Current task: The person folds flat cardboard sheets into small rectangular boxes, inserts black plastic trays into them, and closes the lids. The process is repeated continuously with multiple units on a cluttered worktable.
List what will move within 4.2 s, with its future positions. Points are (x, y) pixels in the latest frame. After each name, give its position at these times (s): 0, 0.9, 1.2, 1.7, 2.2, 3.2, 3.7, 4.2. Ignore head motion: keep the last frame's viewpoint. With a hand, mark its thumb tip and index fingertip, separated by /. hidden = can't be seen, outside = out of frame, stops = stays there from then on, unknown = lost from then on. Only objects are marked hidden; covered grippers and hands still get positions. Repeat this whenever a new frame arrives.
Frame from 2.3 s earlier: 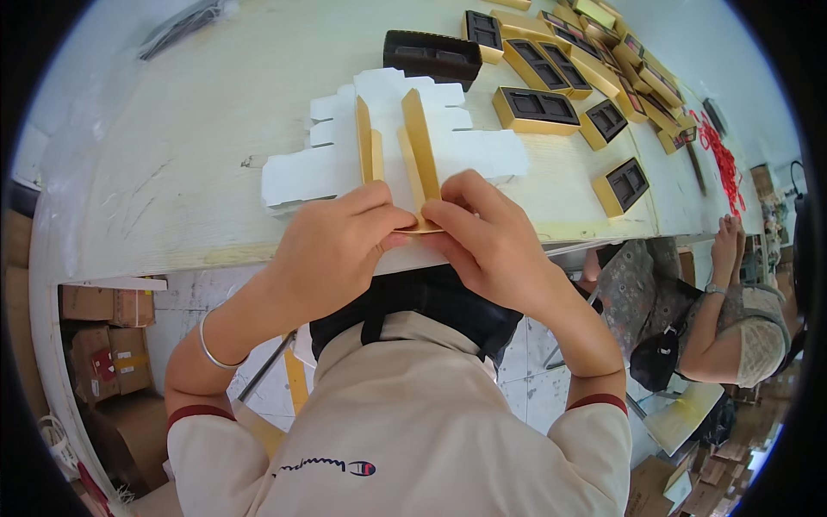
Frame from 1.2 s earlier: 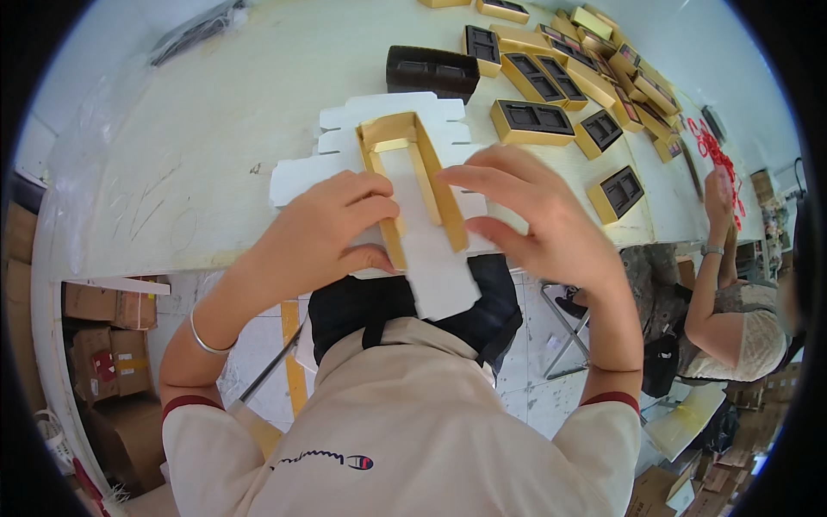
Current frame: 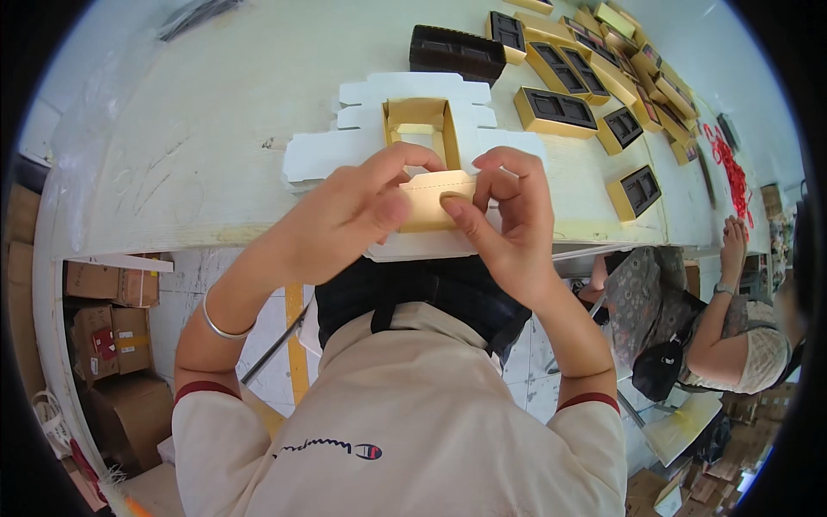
gold and white cardboard box: (423, 162) (420, 161) (426, 145) (443, 141) (452, 143) (448, 164) (450, 172) (450, 161)
black plastic tray: (457, 48) (457, 48) (457, 48) (457, 48) (457, 48) (517, 15) (496, 181) (467, 178)
left hand: (422, 202)/(425, 177) (355, 168)/(404, 75) (376, 182)/(395, 111) (401, 192)/(404, 111) (404, 190)/(409, 116) (393, 208)/(395, 145) (396, 208)/(439, 119) (387, 208)/(417, 149)
right hand: (447, 211)/(462, 187) (500, 212)/(481, 201) (480, 192)/(479, 142) (378, 195)/(399, 182) (385, 179)/(401, 182) (529, 11)/(516, 15) (511, 204)/(553, 204) (507, 156)/(511, 102)

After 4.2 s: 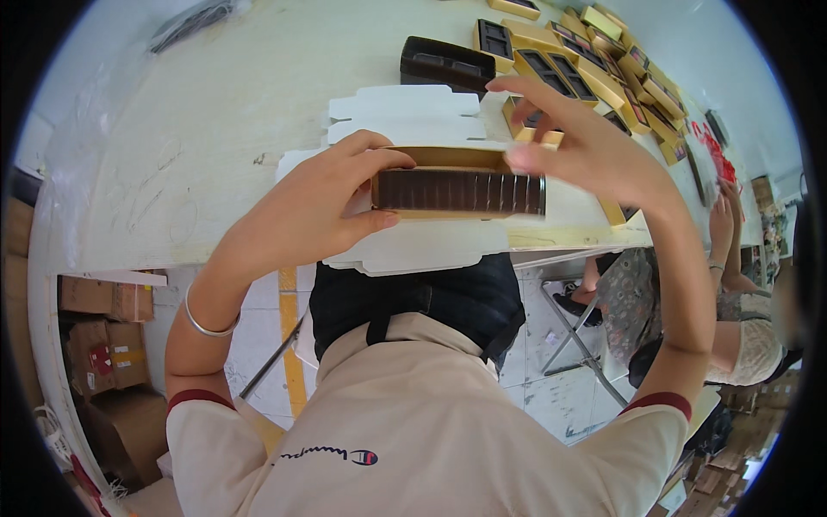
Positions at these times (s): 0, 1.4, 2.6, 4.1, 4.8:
gold and white cardboard box: (442, 174) (440, 191) (456, 165) hidden hidden
black plastic tray: (459, 191) (449, 183) (463, 151) hidden hidden
gold and white cardboard box: (411, 181) (411, 181) (411, 181) (417, 197) (412, 172)
left hand: (381, 223)/(409, 164) (451, 241)/(445, 137) (387, 223)/(403, 130) (382, 267)/(379, 235) (389, 219)/(391, 199)
right hand: (499, 171)/(501, 115) (494, 215)/(484, 185) (503, 203)/(505, 134) (479, 252)/(469, 225) (463, 218)/(459, 204)

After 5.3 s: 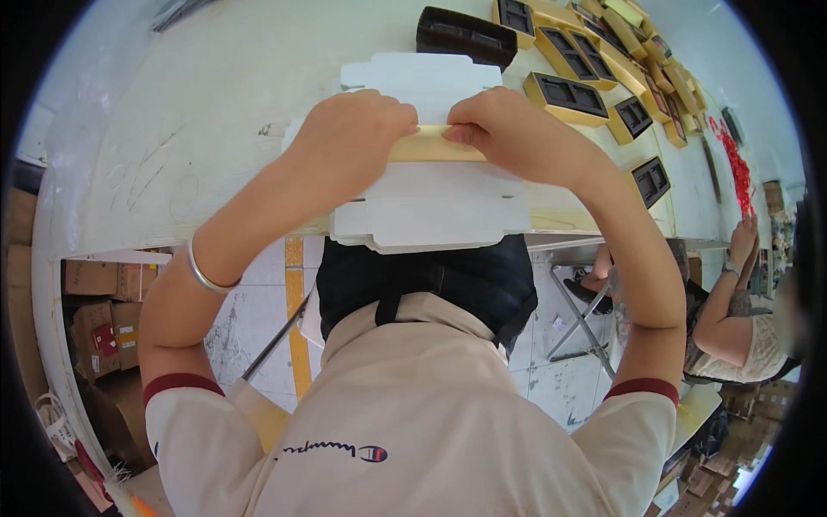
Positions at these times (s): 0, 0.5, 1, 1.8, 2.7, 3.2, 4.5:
gold and white cardboard box: (424, 116) (441, 129) (425, 171) (431, 125) (433, 158) (445, 150) (441, 157)
left hand: (389, 139)/(400, 128) (417, 119)/(387, 18) (421, 131)/(452, 83) (409, 172)/(404, 163) (391, 160)/(429, 135) (422, 217)/(435, 183) (435, 227)/(431, 211)
right hand: (448, 132)/(461, 135) (418, 216)/(421, 166) (495, 201)/(500, 192) (481, 173)/(470, 157) (494, 194)/(479, 168) (452, 214)/(463, 200) (462, 228)/(455, 210)

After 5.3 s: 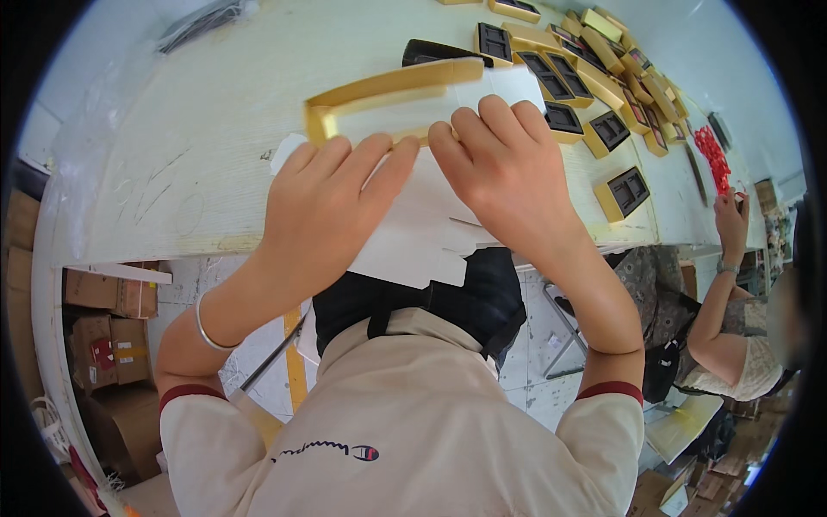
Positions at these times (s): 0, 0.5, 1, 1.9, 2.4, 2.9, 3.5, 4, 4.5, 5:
gold and white cardboard box: (407, 116) (416, 188) (410, 179) (411, 170) (413, 174) (413, 177) (423, 175) (428, 183) (426, 165) (425, 175)
left hand: (376, 189)/(398, 155) (365, 205)/(384, 181) (400, 239)/(398, 229) (403, 214)/(419, 176) (405, 237)/(401, 227) (367, 187)/(404, 84) (386, 205)/(384, 130) (390, 207)/(386, 145) (393, 208)/(382, 135) (373, 220)/(380, 140)
right hand: (459, 172)/(451, 154) (480, 233)/(450, 206) (436, 236)/(449, 220) (436, 199)/(446, 182) (439, 238)/(428, 227) (478, 245)/(479, 222) (422, 157)/(419, 120) (379, 149)/(383, 143) (454, 73)/(454, 58) (474, 62)/(488, 58)

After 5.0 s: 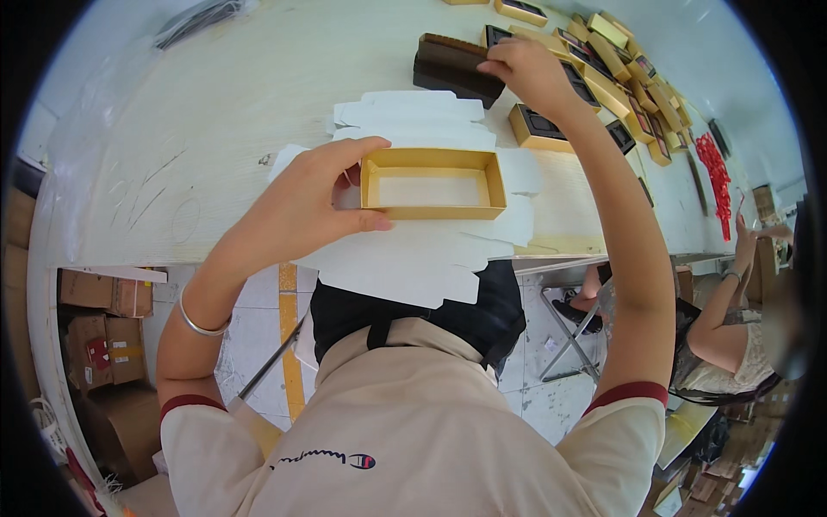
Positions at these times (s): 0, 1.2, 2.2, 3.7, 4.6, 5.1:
gold and white cardboard box: (432, 184) (416, 213) (414, 212) (581, 92) stops
black plastic tray: (461, 56) (422, 204) (421, 204) (586, 85) stops
gold and white cardboard box: (407, 213) (407, 213) (407, 213) (409, 219) (422, 206) (424, 180)
left hand: (378, 230)/(386, 147) (386, 241)/(426, 147) (375, 238)/(426, 151) (362, 303)/(367, 240) (393, 258)/(393, 227) (398, 195)/(396, 183)
right hand: (482, 66)/(497, 63) (475, 248)/(478, 218) (447, 317)/(451, 216) (450, 307)/(451, 233) (458, 277)/(457, 237) (456, 206)/(462, 209)

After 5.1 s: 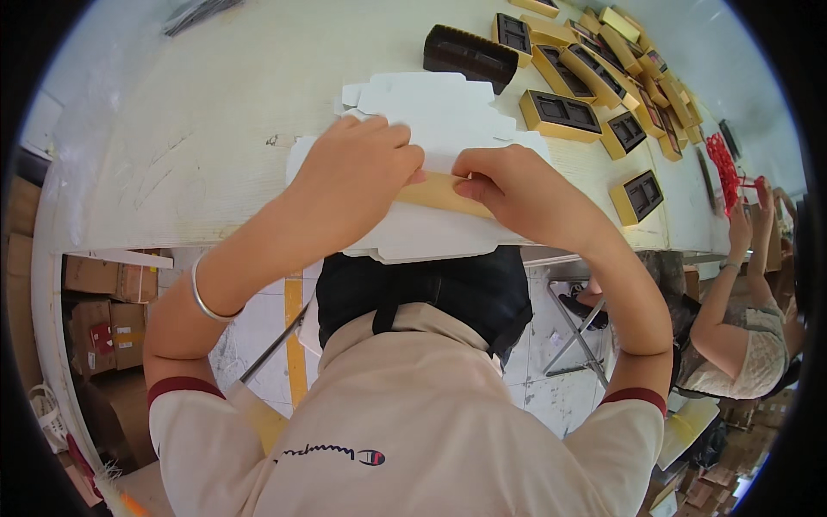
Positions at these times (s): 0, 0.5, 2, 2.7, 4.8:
gold and white cardboard box: (433, 158) (473, 149) (437, 152) (443, 157) (430, 160)
left hand: (406, 172)/(404, 161) (433, 134)/(441, 103) (423, 137)/(431, 105) (408, 158)/(465, 100) (427, 228)/(438, 201)
right hand: (465, 186)/(471, 189) (443, 269)/(453, 206) (470, 173)/(480, 178) (498, 206)/(478, 180) (470, 236)/(447, 214)

